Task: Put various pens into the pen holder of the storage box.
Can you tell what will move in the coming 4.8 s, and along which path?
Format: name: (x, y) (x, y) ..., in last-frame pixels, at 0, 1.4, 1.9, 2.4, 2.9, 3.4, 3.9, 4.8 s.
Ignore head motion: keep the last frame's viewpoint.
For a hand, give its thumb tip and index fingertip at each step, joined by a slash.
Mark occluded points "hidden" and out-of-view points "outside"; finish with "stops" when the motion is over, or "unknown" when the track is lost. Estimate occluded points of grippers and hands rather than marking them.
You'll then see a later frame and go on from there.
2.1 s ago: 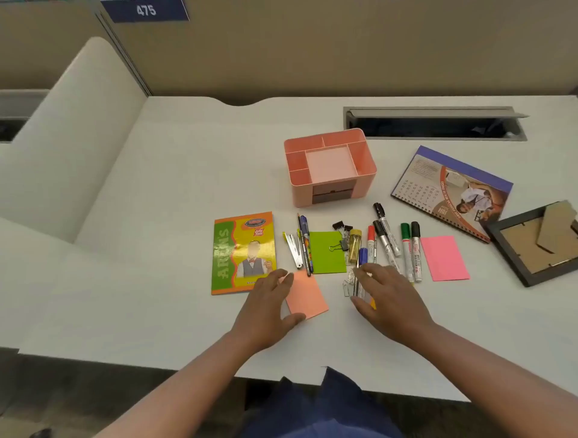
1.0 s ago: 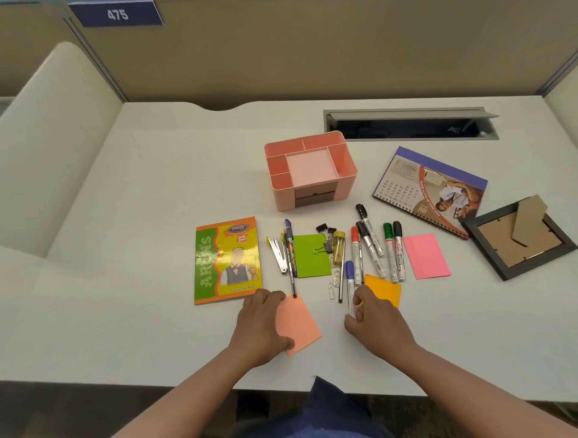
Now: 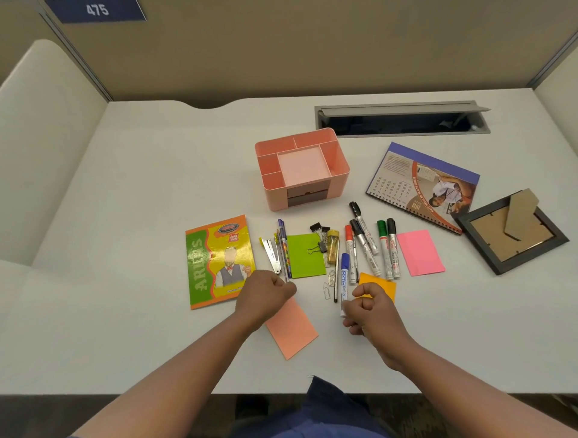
blue-capped marker: (345, 283) (321, 296) (303, 300) (298, 298) (298, 286) (300, 266) (301, 264) (348, 205)
red-capped marker: (350, 253) (350, 253) (350, 253) (353, 257) (351, 259) (312, 266) (311, 264) (344, 217)
striped pencil: (283, 258) (306, 290) (306, 287) (306, 289) (305, 288) (304, 300) stops
left hand: (290, 289)/(276, 299) (323, 287)/(321, 286) (302, 275)/(307, 276) (300, 286)/(298, 274) (307, 282)/(303, 272) (308, 265)/(306, 250) (317, 278)/(318, 265) (306, 219)/(308, 183)
right hand: (343, 304)/(352, 296) (329, 327)/(329, 319) (347, 284)/(352, 258) (350, 287)/(353, 270) (351, 287)/(355, 271) (322, 298)/(318, 280) (323, 277)/(325, 248) (370, 209)/(363, 196)

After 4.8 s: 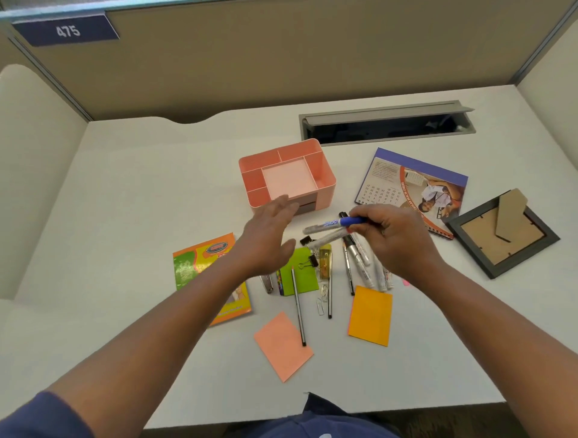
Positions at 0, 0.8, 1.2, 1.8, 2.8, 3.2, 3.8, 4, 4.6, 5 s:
blue-capped marker: (334, 224) (329, 155) (322, 168) stops
red-capped marker: (331, 237) (331, 169) stops
black-capped marker: (357, 242) (357, 242) (357, 242) (353, 232) (361, 233) (370, 190) (333, 174) (329, 176) hidden hidden
left hand: (293, 238)/(294, 199) (286, 187)/(286, 171) stops
right hand: (356, 226)/(349, 212) (338, 170)/(336, 167) (328, 182)/(322, 176) (352, 235)/(358, 233) (354, 240)/(360, 231) (360, 181)/(360, 195) (335, 171)/(334, 164) (334, 175)/(330, 165) (322, 180)/(320, 176) (323, 186)/(320, 183)

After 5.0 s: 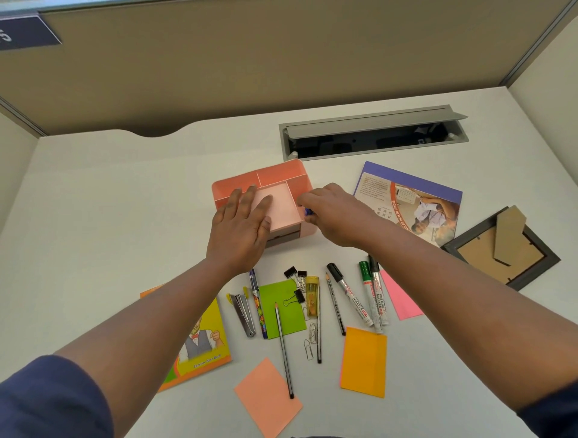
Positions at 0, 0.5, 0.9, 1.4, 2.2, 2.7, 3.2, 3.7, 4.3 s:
black-capped marker: (350, 294) (350, 294) (350, 294) (350, 294) (350, 294) (350, 294) (351, 295) (351, 251) (316, 186)
right hand: (307, 216)/(303, 211) (319, 209)/(309, 203) (322, 214)/(307, 211) (309, 208)/(304, 204) (298, 208)/(290, 195) (303, 221)/(293, 187) (332, 268)/(341, 263) (343, 245)/(340, 215) (321, 180)/(318, 166)

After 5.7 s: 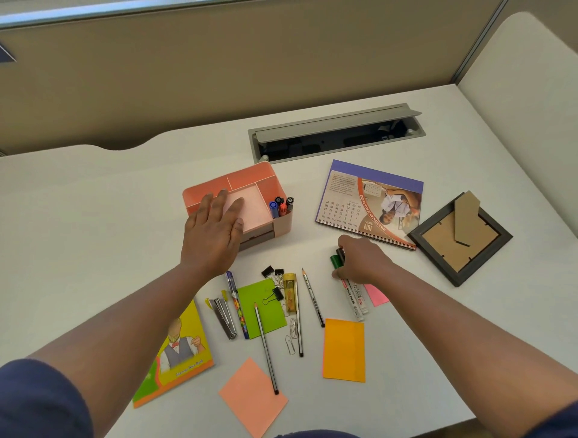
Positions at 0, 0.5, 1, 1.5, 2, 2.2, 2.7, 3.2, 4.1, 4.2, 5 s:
green-capped marker: (348, 287) (337, 258) (292, 171) (286, 195) (269, 201) (269, 201) (268, 201) (267, 202) hidden hidden (270, 197)
black-capped marker: (355, 284) (342, 259) (302, 183) (292, 205) (273, 158) (268, 180) (276, 199) hidden hidden hidden (277, 193)
right hand: (333, 275)/(342, 254) (325, 238)/(324, 219) (296, 168)/(293, 152) (295, 190)/(276, 182) (284, 149)/(278, 136) (274, 174)/(265, 164) (266, 204)/(270, 205) (260, 209)/(269, 204) (261, 206)/(266, 198) (262, 208)/(264, 196) (274, 221)/(276, 179)

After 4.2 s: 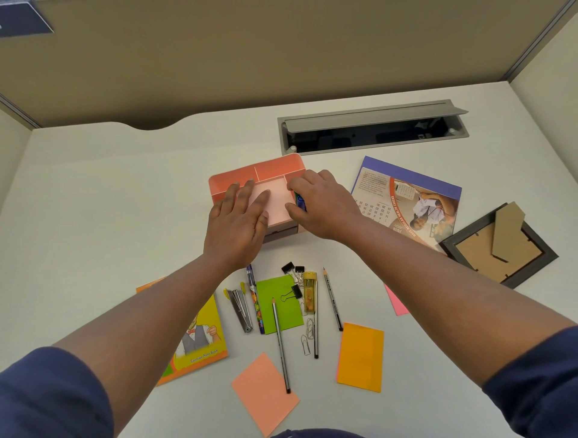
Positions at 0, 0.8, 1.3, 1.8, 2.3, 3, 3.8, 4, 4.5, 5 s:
red-capped marker: (311, 205) (311, 205) (306, 190) (301, 185) (296, 181) stops
black-capped marker: (318, 202) (318, 202) (314, 191) (309, 180) stops
black-capped marker: (309, 197) (309, 197) (306, 184) (304, 171) (307, 167) stops
green-capped marker: hidden (298, 192) (293, 181) (288, 171) stops
black-capped marker: hidden (306, 188) (302, 177) (297, 165) stops
yellow glue bottle: (310, 292) (310, 292) (310, 292) (310, 292) (310, 292) (310, 292) (321, 195) (318, 188) (305, 202) (304, 206)
right hand: (289, 202)/(292, 189) (300, 217)/(306, 173) (297, 195)/(294, 165) (307, 182)/(302, 155) (314, 185)/(309, 157) (308, 262)/(312, 253) (322, 194)/(325, 181) (318, 189)/(318, 175) (313, 198)/(310, 202) (322, 218)/(306, 207)

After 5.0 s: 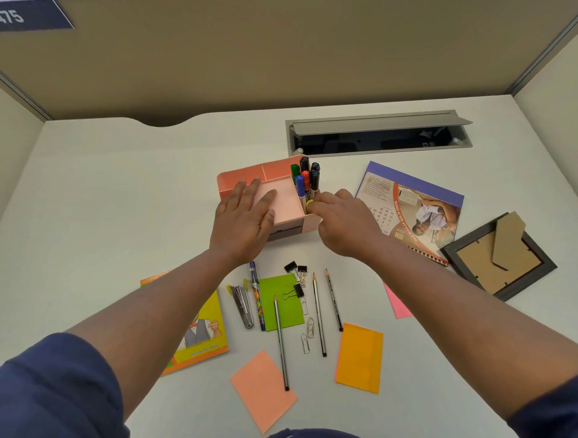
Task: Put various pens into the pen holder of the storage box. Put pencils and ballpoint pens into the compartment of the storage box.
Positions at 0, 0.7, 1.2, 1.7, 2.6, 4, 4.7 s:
striped pencil: (281, 343) (281, 343) (281, 343) (281, 343) (286, 321) (230, 207) (229, 214)
striped pencil: (319, 314) (319, 314) (319, 317) (327, 319) (290, 335) (230, 205) (231, 215)
dark pencil: (334, 300) (335, 306) (338, 298) (347, 314) (300, 330) (247, 205) (241, 209)
left hand: (269, 210)/(268, 190) (271, 220)/(266, 197) (325, 304)/(309, 314) (326, 318)/(310, 327) (293, 335)/(285, 326) (230, 211)/(235, 207) (232, 214)/(225, 192)
right hand: (326, 218)/(312, 207) (327, 283)/(331, 276) (335, 301)/(339, 297) (344, 317)/(348, 311) (299, 338)/(304, 330) (243, 205)/(237, 199) (245, 209)/(241, 204)

